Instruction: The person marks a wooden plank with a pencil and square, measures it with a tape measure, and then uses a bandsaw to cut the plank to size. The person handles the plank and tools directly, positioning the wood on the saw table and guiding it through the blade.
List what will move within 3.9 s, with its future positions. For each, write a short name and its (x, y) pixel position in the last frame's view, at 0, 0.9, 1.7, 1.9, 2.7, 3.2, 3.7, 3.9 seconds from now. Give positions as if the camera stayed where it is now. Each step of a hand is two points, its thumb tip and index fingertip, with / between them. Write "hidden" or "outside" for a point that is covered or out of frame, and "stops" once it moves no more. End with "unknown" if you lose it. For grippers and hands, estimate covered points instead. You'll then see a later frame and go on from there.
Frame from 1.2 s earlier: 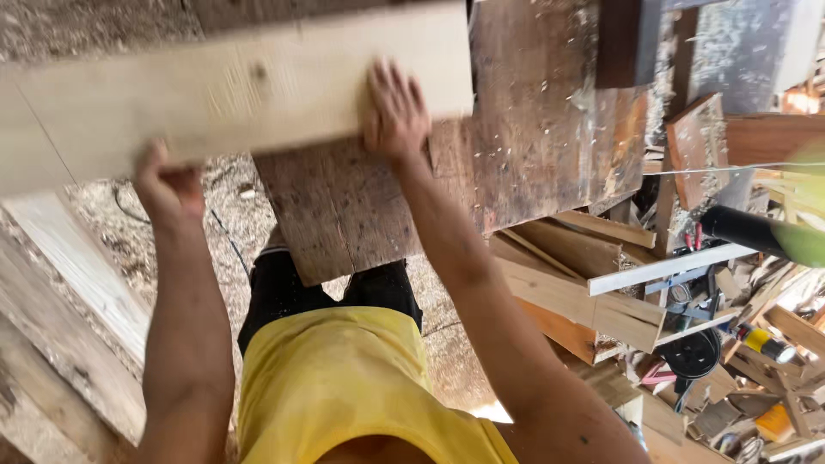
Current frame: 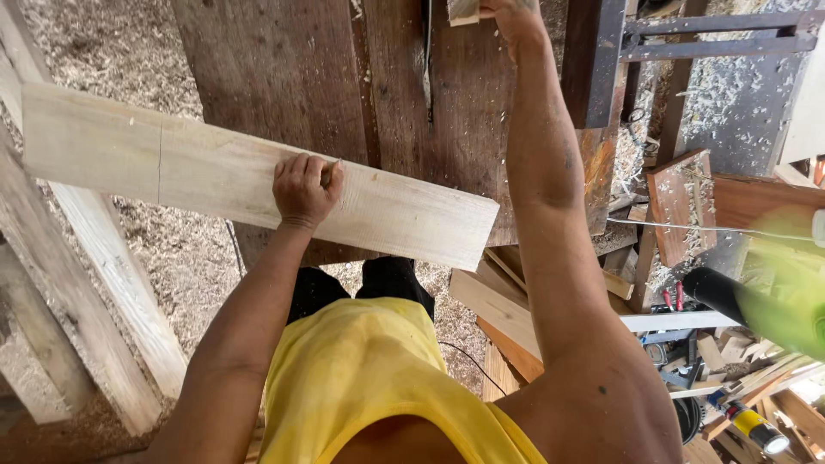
long pale wooden plank: (258, 175) (256, 164) (248, 140) (264, 161) (312, 215) (294, 172) (291, 127) (295, 126)
left hand: (340, 157)/(324, 170) (327, 164)/(303, 153) (274, 221)/(237, 215) (253, 246)/(236, 234) (200, 226)/(147, 212) (189, 206)/(193, 188) (193, 140)/(182, 129) (187, 132)/(177, 120)
right hand: outside (470, 191)/(489, 160) (319, 287)/(346, 264) (297, 310)/(314, 296) (467, 206)/(492, 153) (477, 175)/(519, 133) (481, 144)/(532, 102) (483, 136)/(531, 100)

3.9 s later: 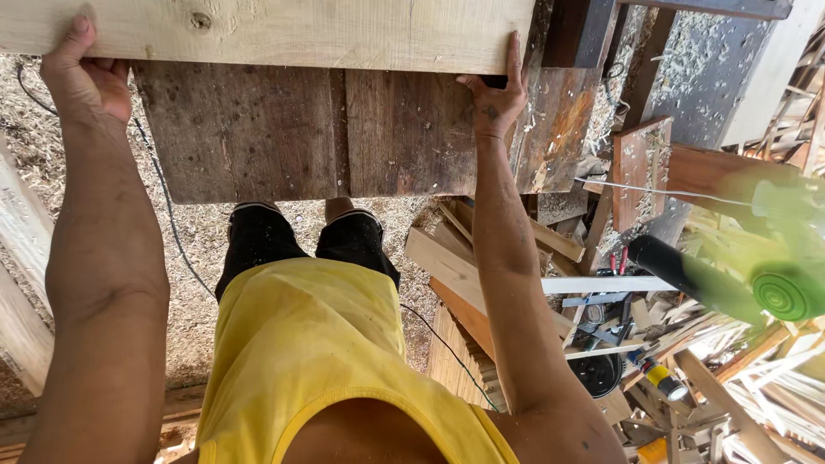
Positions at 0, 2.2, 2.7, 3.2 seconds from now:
long pale wooden plank: (239, 26) (262, 3) (252, 5) (241, 20)
right hand: (458, 74)/(512, 37) (462, 46)/outside (464, 44)/(524, 6) (459, 73)/(516, 32)

